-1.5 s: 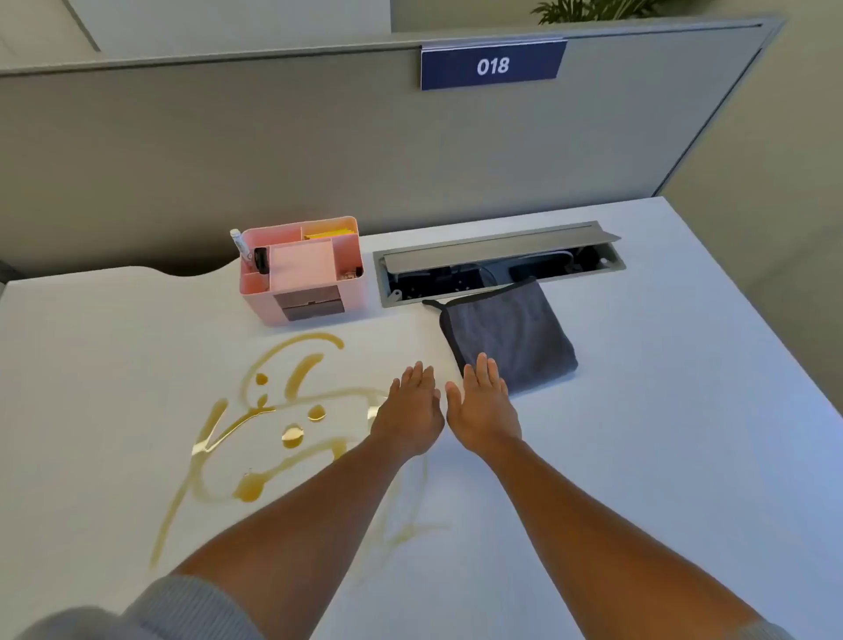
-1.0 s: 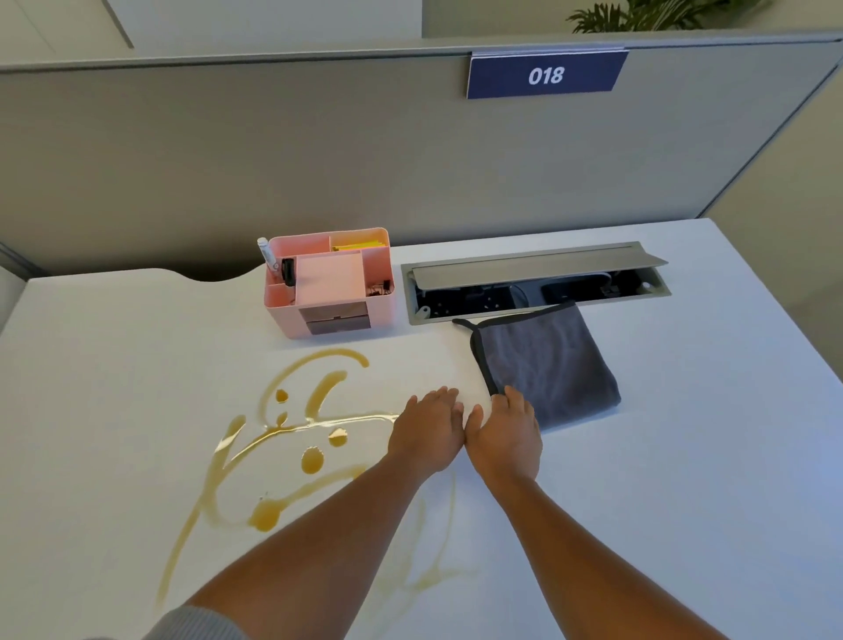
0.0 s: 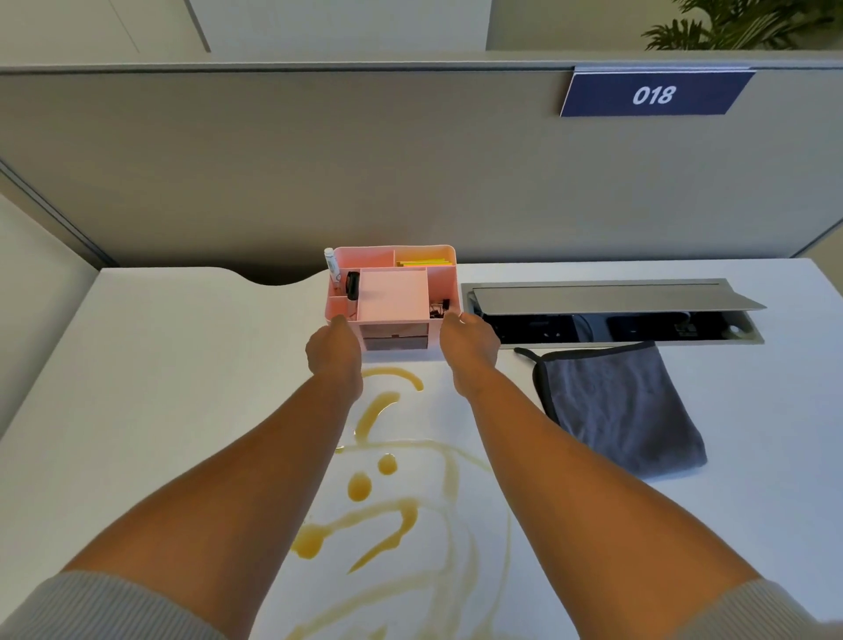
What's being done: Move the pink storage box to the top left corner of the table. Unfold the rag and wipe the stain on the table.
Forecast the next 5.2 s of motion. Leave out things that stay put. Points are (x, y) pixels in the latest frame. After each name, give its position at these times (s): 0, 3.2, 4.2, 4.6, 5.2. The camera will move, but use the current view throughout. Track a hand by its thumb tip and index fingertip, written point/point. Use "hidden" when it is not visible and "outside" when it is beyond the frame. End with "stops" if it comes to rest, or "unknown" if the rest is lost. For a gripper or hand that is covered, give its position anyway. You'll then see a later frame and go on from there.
pink storage box: (393, 297) (127, 384) stops
left hand: (341, 315)/(343, 328) (118, 477)/(146, 486) (544, 402)/(533, 401) (584, 386)/(556, 361) (622, 395)/(659, 358)
right hand: (455, 312)/(446, 318) (310, 394)/(322, 407) (567, 430)/(586, 424) (640, 413)/(672, 403) (635, 394)/(625, 378)

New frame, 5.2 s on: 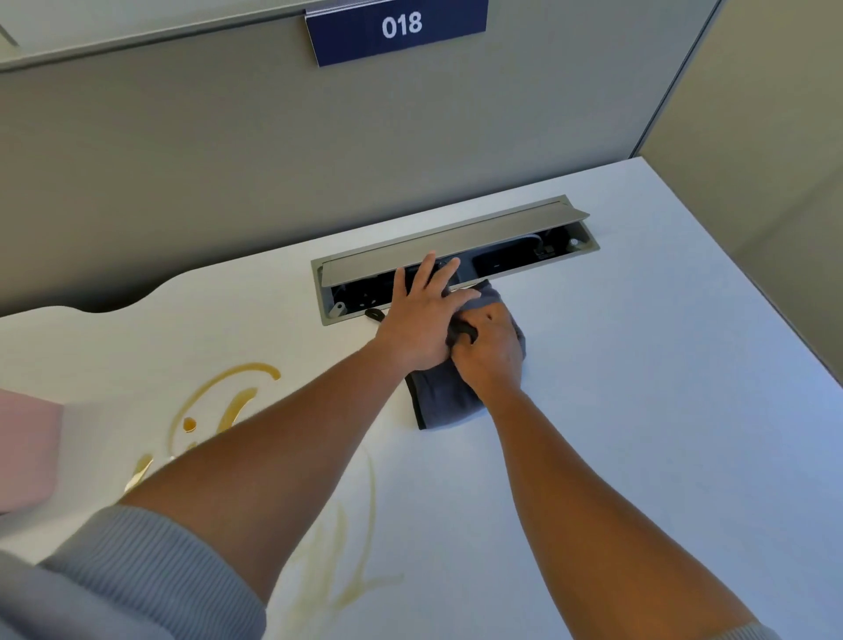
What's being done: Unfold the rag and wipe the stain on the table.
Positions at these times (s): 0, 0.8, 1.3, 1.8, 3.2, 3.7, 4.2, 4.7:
dark gray rag: (460, 359) (347, 373) (305, 551) (315, 534) (309, 488) (269, 452) (244, 398) (238, 346)
left hand: (450, 334)/(477, 290) (231, 346)/(238, 353) (164, 592)/(172, 593) (195, 515)/(199, 511) (288, 483)/(255, 449) (234, 443)/(201, 414) (214, 389)/(187, 365) (214, 337)/(182, 317)
right hand: (463, 330)/(455, 316) (470, 373)/(455, 362) (442, 490)/(426, 482) (416, 447)/(403, 440) (321, 469)/(357, 423) (268, 427)/(305, 381) (235, 376)/(270, 338) (235, 327)/(264, 293)

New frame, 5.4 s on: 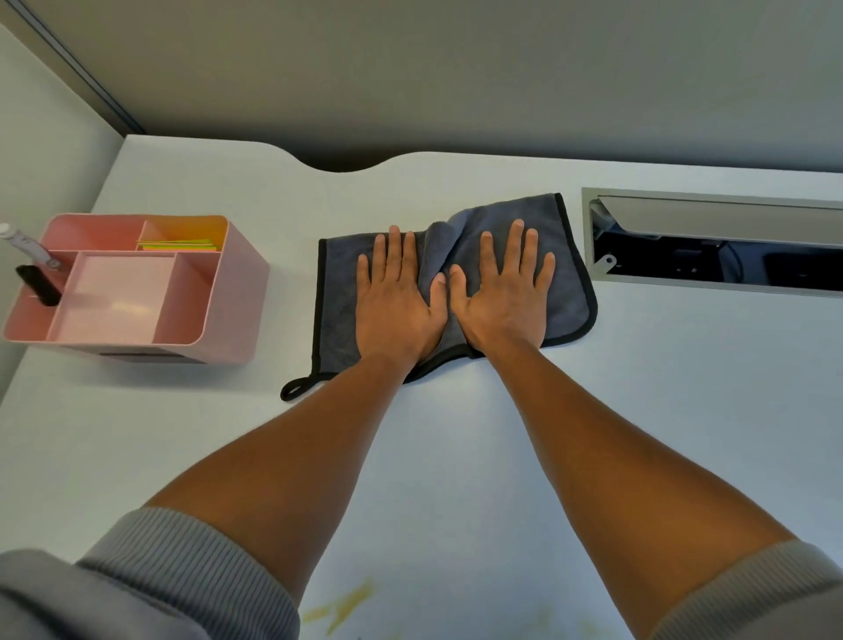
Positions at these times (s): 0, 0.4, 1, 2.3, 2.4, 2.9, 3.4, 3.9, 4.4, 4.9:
dark gray rag: (450, 288) (416, 360) (354, 494) (522, 620) (550, 615) (578, 529) (469, 446) (372, 454) (322, 524) (360, 591)
left hand: (436, 276)/(405, 236) (402, 348)/(371, 304) (332, 490)/(299, 434) (519, 608)/(465, 532) (546, 599)/(492, 522) (576, 514)/(536, 443) (433, 432)/(432, 386) (324, 446)/(323, 396) (272, 533)/(270, 468) (316, 603)/(305, 528)
right hand: (458, 267)/(491, 230) (418, 338)/(455, 293) (350, 470)/(390, 408) (529, 594)/(556, 514) (557, 593)/(583, 510) (586, 504)/(622, 445) (477, 422)/(521, 377) (366, 440)/(406, 381) (318, 505)/(348, 441) (365, 572)/(384, 499)

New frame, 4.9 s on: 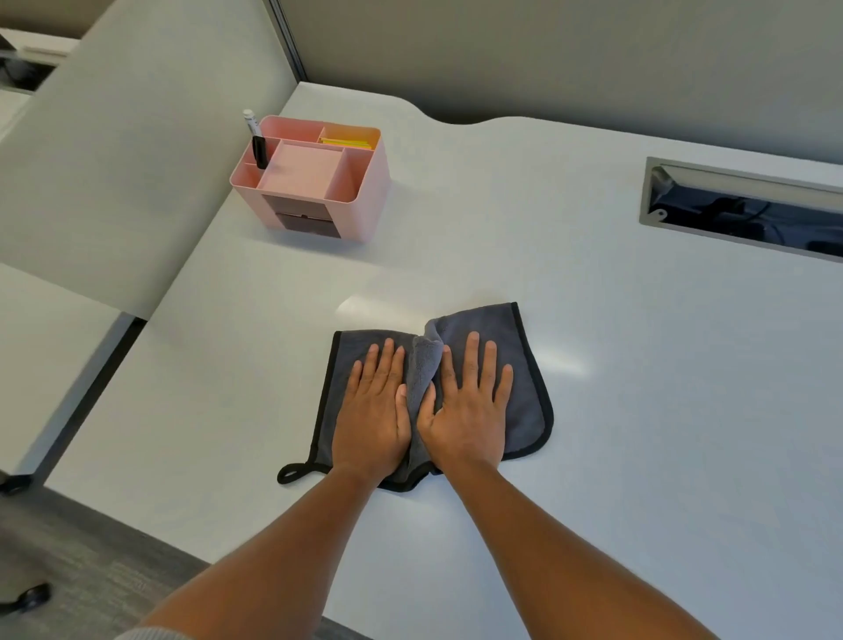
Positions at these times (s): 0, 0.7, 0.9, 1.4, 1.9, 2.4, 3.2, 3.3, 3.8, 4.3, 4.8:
dark gray rag: (427, 396) (521, 413) (525, 408) (546, 361) (552, 340) (547, 333) (555, 245) (548, 239) (524, 234) (575, 240) (546, 270)
left hand: (399, 387)/(395, 348) (495, 402)/(481, 358) (499, 397)/(482, 355) (522, 350)/(498, 315) (507, 256)/(501, 237) (501, 220)/(497, 195) (499, 206)/(493, 183) (497, 205)/(493, 180) (484, 201)/(472, 173) (486, 203)/(473, 175) (485, 205)/(475, 180)
right hand: (433, 383)/(452, 345) (528, 395)/(541, 357) (529, 388)/(543, 349) (552, 336)/(558, 298) (563, 297)/(563, 270) (550, 271)/(587, 255) (530, 170)/(553, 148) (516, 166)/(537, 141) (477, 168)/(491, 142) (564, 162)/(590, 148) (530, 200)/(559, 184)

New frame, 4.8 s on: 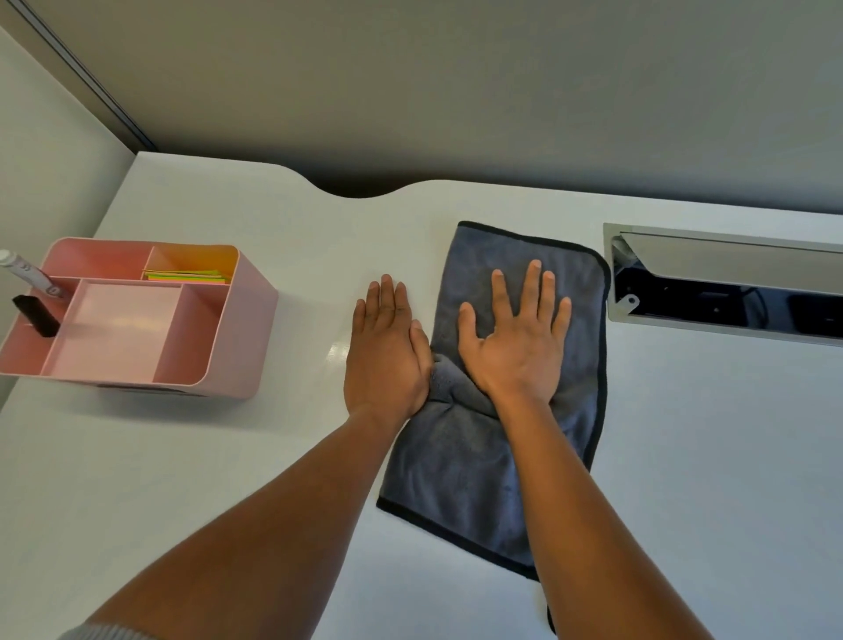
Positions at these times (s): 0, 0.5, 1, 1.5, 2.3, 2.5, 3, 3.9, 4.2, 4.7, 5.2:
dark gray rag: (504, 396) (517, 323) (457, 354) (407, 427) (354, 573) (360, 577) (411, 500) (378, 614) (355, 622) outside outside
left hand: (412, 321)/(394, 281) (415, 322)/(396, 283) (357, 353)/(344, 316) (284, 450)/(269, 412) (196, 546)/(172, 500) (194, 549)/(174, 497) (200, 540)/(176, 494) (157, 636)/(138, 579) outside/(107, 616) outside/(109, 614) outside/(115, 609)
right hand: (469, 307)/(504, 272) (464, 229)/(499, 197) (370, 282)/(391, 237) (304, 375)/(329, 320) (237, 540)/(253, 470) (246, 550)/(269, 472) (318, 416)/(355, 357) (262, 561)/(294, 477) (228, 573)/(270, 487) (256, 619)/(296, 525) outside/(223, 560)

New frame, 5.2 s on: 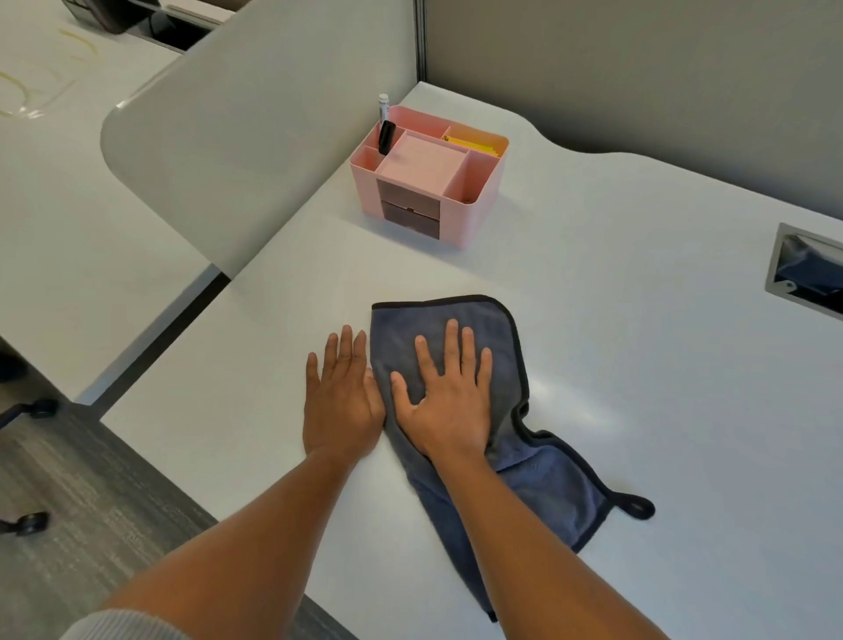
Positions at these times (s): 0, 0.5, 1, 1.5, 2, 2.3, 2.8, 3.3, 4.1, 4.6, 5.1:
dark gray rag: (472, 445) (537, 469) (664, 515) (628, 536) (660, 593) (739, 620) (778, 565) (777, 478) (699, 445) (572, 402) (447, 382)
left hand: (367, 369)/(354, 332) (441, 361)/(427, 322) (533, 368)/(524, 331) (530, 367)/(521, 332) (556, 388)/(544, 351) (635, 400)/(626, 361) (668, 398)/(659, 359) (672, 399)/(660, 357) (616, 384)/(620, 341) (444, 318)/(437, 288) (338, 302)/(323, 282)
right hand: (398, 373)/(424, 335) (475, 380)/(502, 343) (629, 393)/(664, 370) (570, 419)/(600, 387) (607, 474)/(634, 438) (711, 489)/(744, 462) (766, 435)/(803, 418) (772, 363)/(807, 350) (649, 345)/(682, 321) (508, 322)/(529, 290) (372, 319)/(391, 281)

